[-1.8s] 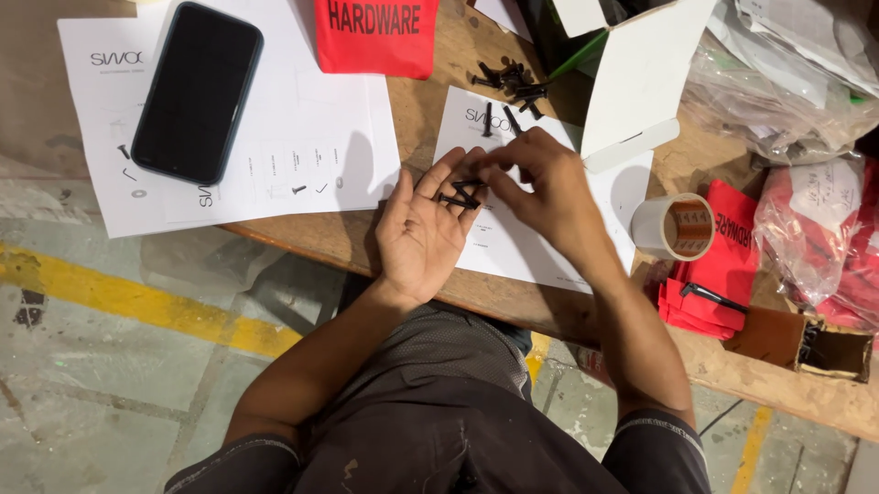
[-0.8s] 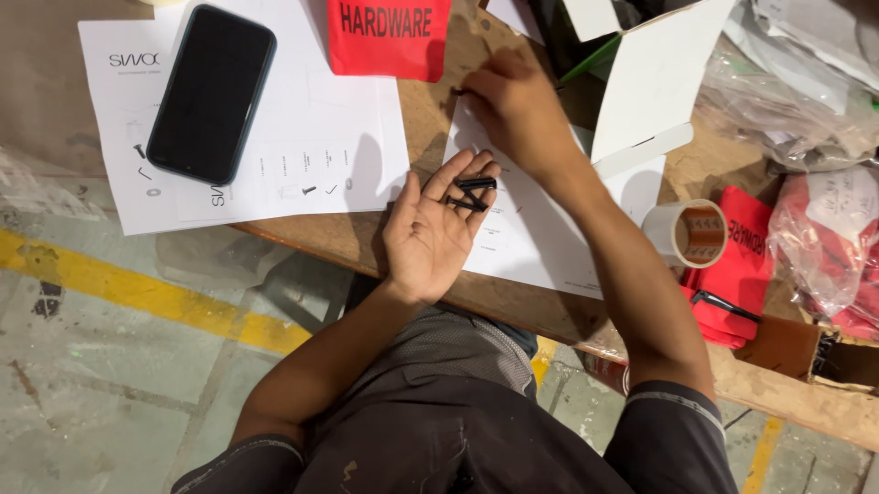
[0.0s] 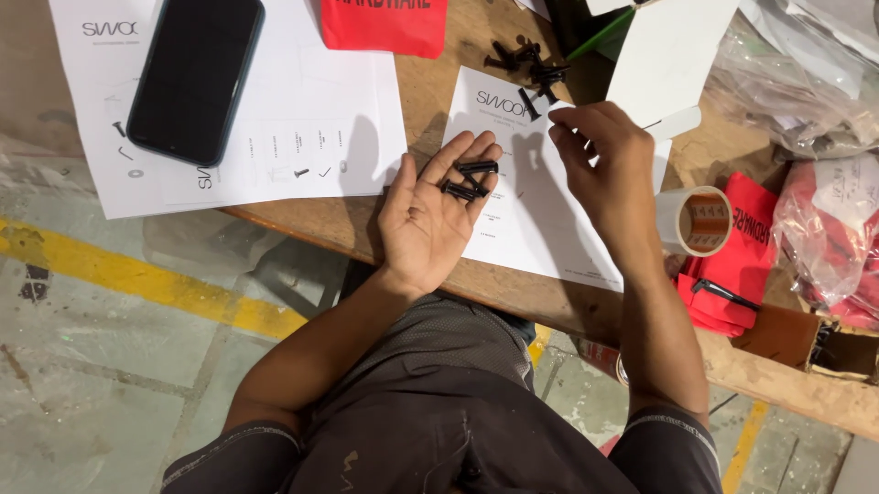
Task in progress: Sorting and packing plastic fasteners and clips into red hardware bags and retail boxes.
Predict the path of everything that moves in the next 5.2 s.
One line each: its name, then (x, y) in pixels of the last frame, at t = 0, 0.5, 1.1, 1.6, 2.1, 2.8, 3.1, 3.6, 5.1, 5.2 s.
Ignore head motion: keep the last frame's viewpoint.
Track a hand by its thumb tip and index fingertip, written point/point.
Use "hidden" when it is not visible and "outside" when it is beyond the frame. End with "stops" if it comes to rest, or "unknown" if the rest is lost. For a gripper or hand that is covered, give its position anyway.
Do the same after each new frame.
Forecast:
right hand: (554, 131)/(552, 116) (529, 134)/(534, 125) (509, 160)/(507, 140) (548, 122)/(559, 104) (561, 118)/(568, 113) (490, 216)/(488, 203) (481, 223)/(479, 199) (562, 158)/(565, 140) (481, 177)/(479, 142) (482, 176)/(480, 141)

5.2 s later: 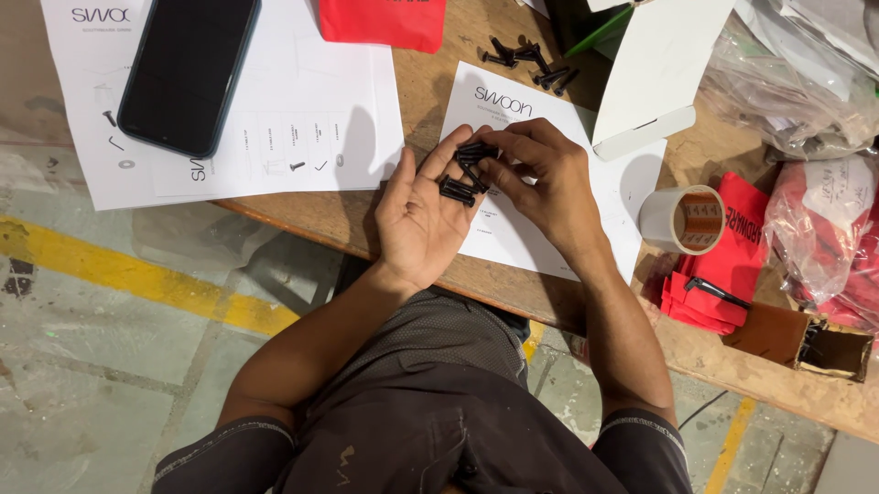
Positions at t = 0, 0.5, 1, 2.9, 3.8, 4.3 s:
bunch of black screws: (467, 172) (466, 170) (470, 169) hidden (566, 177) (572, 159)
red hardware zip bag: (717, 257) (717, 257) (717, 257) (773, 204) (520, 101) (529, 97)
left hand: (400, 150)/(472, 127) (401, 149)/(471, 125) (403, 145)/(472, 124) (773, 255)/(852, 219) (559, 155)/(550, 146) (575, 158)/(564, 150)
right hand: (484, 167)/(482, 132) (482, 162)/(484, 132) (485, 168)/(486, 132) (673, 189)/(655, 164) (594, 153)/(565, 142) (635, 112)/(563, 108)

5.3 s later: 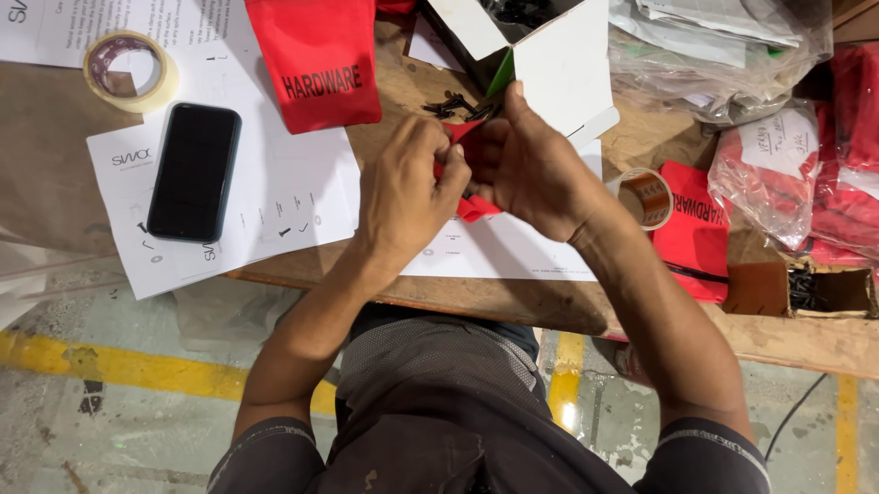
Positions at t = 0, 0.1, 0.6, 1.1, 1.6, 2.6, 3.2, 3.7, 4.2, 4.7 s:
bunch of black screws: (455, 106) (455, 106) (455, 106) (455, 106) (455, 106) (439, 210) stops
red hardware zip bag: (463, 162) (463, 149) (349, 73) (319, 107) stops
left hand: (456, 151)/(441, 155) (451, 141)/(435, 147) (360, 124)/(368, 109) (402, 210)/(393, 192) (428, 208)/(438, 190) (408, 191)/(452, 181) (403, 192)/(450, 181) stops
right hand: (521, 84)/(451, 131) (520, 74)/(459, 117) (404, 167)/(406, 116) (387, 115)/(392, 74) (480, 141)/(501, 130) (489, 131)/(484, 124) (492, 143)/(483, 123) (491, 145)/(486, 136) (473, 127)/(474, 118) (469, 205)/(446, 181)

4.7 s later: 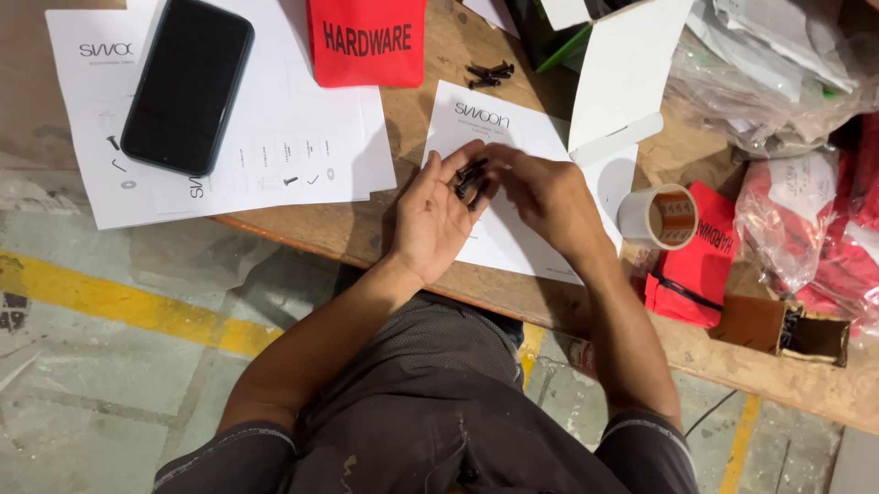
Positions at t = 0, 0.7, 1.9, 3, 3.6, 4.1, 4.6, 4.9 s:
bunch of black screws: (470, 178) (471, 184) (468, 189) (463, 187) (488, 163) (503, 170) (490, 168) (480, 175)
left hand: (430, 152)/(483, 144) (424, 156)/(480, 148) (425, 157)/(477, 145) (421, 155)/(475, 145) (502, 159)/(515, 142) (501, 138)/(514, 113) (463, 150)/(489, 101) (463, 157)/(491, 103)
right hand: (509, 181)/(491, 149) (497, 91)/(497, 67) (498, 145)/(501, 135) (487, 82)/(488, 68) (557, 159)/(530, 137) (570, 170)/(532, 142) (591, 172)/(539, 140) (573, 174)/(527, 145)

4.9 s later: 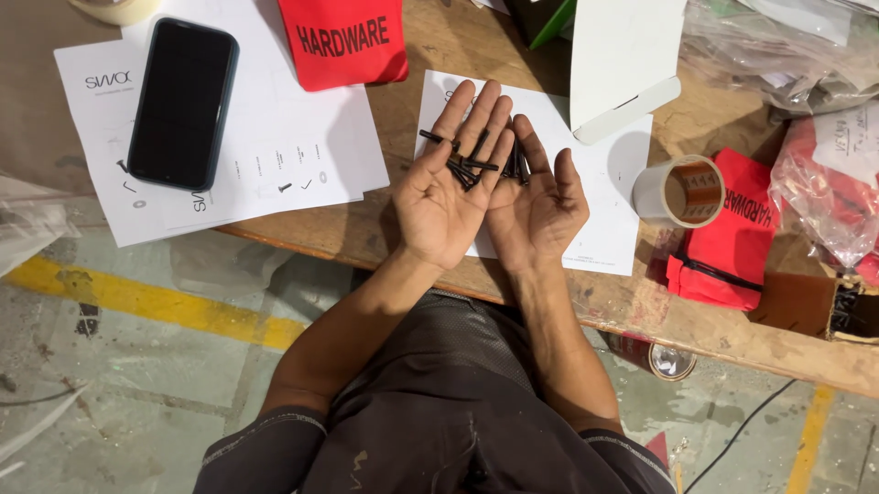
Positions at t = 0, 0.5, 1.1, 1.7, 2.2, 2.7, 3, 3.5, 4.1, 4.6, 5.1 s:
bunch of black screws: (477, 162) (478, 163) (503, 188) (488, 169) (496, 163) (481, 170) (475, 172) (475, 173) (477, 166) (479, 162) (476, 169)
left hand: (441, 145)/(471, 85) (443, 141)/(478, 89) (508, 151)/(525, 178) (453, 138)/(473, 118) (442, 140)/(475, 104) (398, 150)/(447, 100) (393, 153)/(445, 101) (387, 149)/(444, 100) (385, 140)/(445, 95) (384, 135)/(448, 94) (380, 141)/(444, 98)
right hand: (570, 154)/(521, 126) (556, 155)/(514, 134) (544, 148)/(492, 128) (549, 145)/(534, 123) (578, 144)/(543, 121) (608, 159)/(544, 118) (597, 163)/(535, 122) (591, 162)/(529, 123) (582, 154)/(528, 119) (587, 149)/(530, 117) (583, 156)/(527, 122)

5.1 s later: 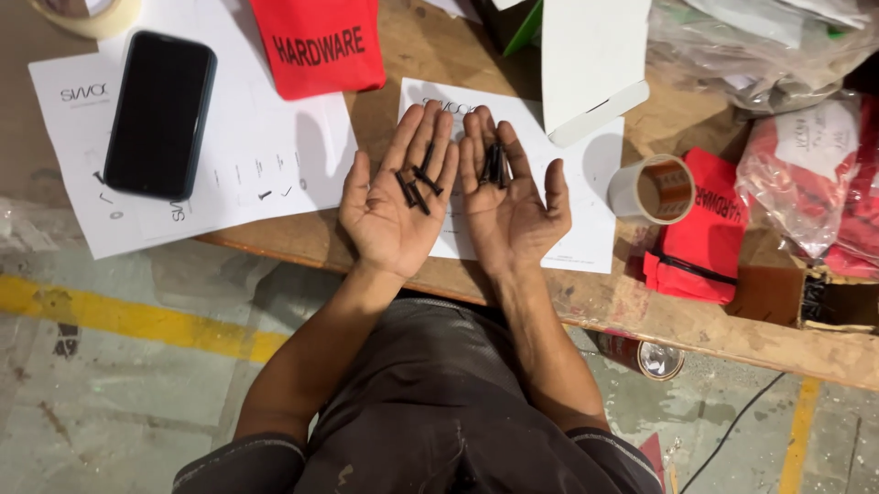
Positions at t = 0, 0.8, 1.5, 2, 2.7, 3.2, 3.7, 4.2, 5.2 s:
bunch of black screws: (455, 174) (450, 177) (452, 181) (447, 179) (463, 178) (545, 157) (504, 175) (481, 175) (510, 191)
red hardware zip bag: (700, 228) (700, 228) (700, 228) (700, 228) (700, 228) (700, 228) (707, 210) (817, 237) (429, 137)
left hand: (358, 151)/(419, 107) (355, 153)/(415, 108) (357, 155)/(416, 111) (358, 159)/(417, 113) (400, 157)/(443, 104) (581, 179)/(585, 112) (697, 238)/(702, 234) (794, 242)/(850, 230) (484, 181)/(470, 173)
right hand: (558, 157)/(502, 126) (556, 160)/(500, 130) (551, 161)/(498, 133) (541, 161)/(487, 137) (536, 161)/(488, 140) (537, 168)/(516, 140) (514, 157)/(497, 135) (492, 155)/(480, 134) (553, 162)/(502, 164)

